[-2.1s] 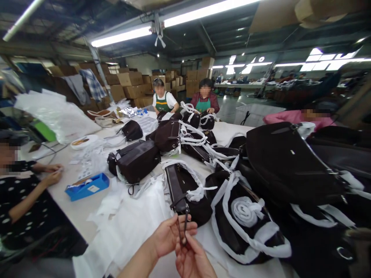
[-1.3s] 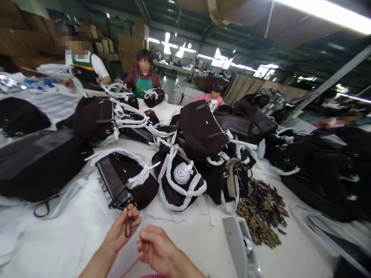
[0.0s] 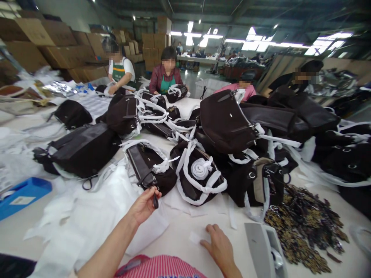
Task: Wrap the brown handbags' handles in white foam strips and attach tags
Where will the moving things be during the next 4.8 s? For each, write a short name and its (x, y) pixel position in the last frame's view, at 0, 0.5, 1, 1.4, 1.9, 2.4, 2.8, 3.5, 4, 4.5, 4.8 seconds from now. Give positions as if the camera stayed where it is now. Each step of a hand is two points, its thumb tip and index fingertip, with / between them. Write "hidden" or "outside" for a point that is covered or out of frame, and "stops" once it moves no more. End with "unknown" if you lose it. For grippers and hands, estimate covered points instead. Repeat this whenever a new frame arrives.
dark brown handbag: (150, 168) (146, 169) (143, 171) (142, 170) stops
small white foam sleeve: (197, 237) (185, 232) (168, 224) (163, 225) (162, 220) (161, 211) (162, 208) (156, 204) (156, 206) (161, 215) (171, 214)
left hand: (156, 188)/(155, 188) (156, 190)/(154, 192) (156, 188)/(154, 191) (156, 188)/(154, 190) (154, 187)/(155, 191) (157, 186)/(156, 188) (155, 187)/(156, 190) (148, 188)/(156, 185) (152, 189)/(156, 191) (155, 192)/(157, 194) (156, 191)/(157, 193)
right hand: (206, 241)/(205, 233) (188, 237)/(191, 241) (163, 221)/(170, 233) (156, 220)/(164, 232) (156, 214)/(161, 224) (156, 211)/(159, 213) (156, 204)/(160, 205) (152, 202)/(159, 213) (151, 204)/(157, 214) (154, 219)/(164, 203) (167, 214)/(172, 216)

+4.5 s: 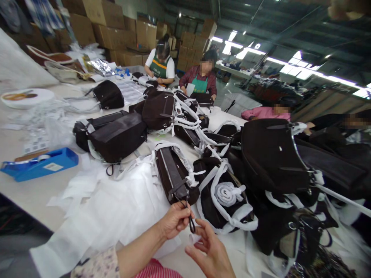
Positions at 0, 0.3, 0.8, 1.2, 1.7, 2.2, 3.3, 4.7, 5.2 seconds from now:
dark brown handbag: (175, 176) (176, 175) (176, 176) (175, 176) (174, 175) (173, 173) (164, 176) (167, 181) (166, 181)
small white foam sleeve: (194, 239) (205, 241) (201, 238) (197, 234) (190, 221) (188, 216) (149, 254) (153, 221) (157, 218)
left hand: (193, 210)/(189, 210) (193, 210)/(189, 209) (194, 210)/(189, 209) (194, 211)/(190, 210) (191, 211)/(190, 210) (186, 203)/(190, 204) (158, 243)/(159, 248) (153, 229)/(160, 232) (158, 222)/(161, 222)
right hand: (187, 242)/(194, 223) (204, 242)/(201, 242) (202, 240)/(198, 236) (195, 232)/(193, 232) (187, 213)/(186, 220) (186, 209)/(185, 215) (172, 219)/(148, 215) (164, 218)/(156, 218) (167, 215)/(155, 217)

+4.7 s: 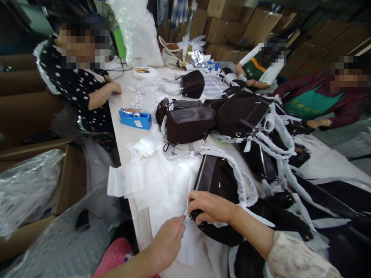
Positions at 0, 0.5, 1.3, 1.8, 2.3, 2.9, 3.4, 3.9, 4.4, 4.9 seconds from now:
dark brown handbag: (218, 193) (218, 192) (223, 205) (218, 220) (209, 229) (210, 235) (211, 234) (211, 232) (212, 233) (214, 234)
small white foam sleeve: (185, 217) (191, 219) (212, 205) (197, 225) (192, 230) (186, 237) (186, 242) (188, 237) (189, 232) (185, 231)
left hand: (184, 225)/(187, 234) (190, 224)/(192, 226) (213, 205)/(208, 212) (196, 228)/(193, 227) (187, 228)/(189, 228) (192, 238)/(188, 245) (192, 243)/(190, 251) (187, 239)/(187, 244) (195, 240)/(187, 237) (188, 237)/(187, 240)
right hand: (197, 226)/(190, 218) (203, 228)/(190, 217) (222, 208)/(218, 211) (207, 236)/(199, 233) (199, 237)/(195, 235) (195, 241)/(194, 236) (194, 240)/(191, 233) (197, 235)/(190, 233) (203, 246)/(198, 233) (200, 243)/(192, 241)

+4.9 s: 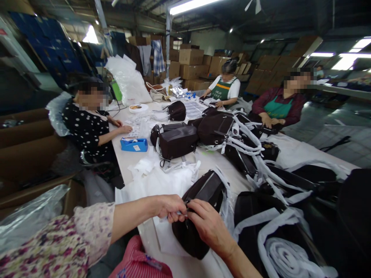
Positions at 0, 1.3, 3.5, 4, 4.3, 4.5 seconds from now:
dark brown handbag: (201, 210) (203, 210) (222, 222) (226, 228) (228, 232) (213, 220)
small white foam sleeve: (181, 214) (186, 215) (199, 224) (203, 230) (206, 234) (201, 229)
left hand: (184, 218)/(183, 218) (188, 217)/(189, 225) (210, 226)/(192, 226) unknown

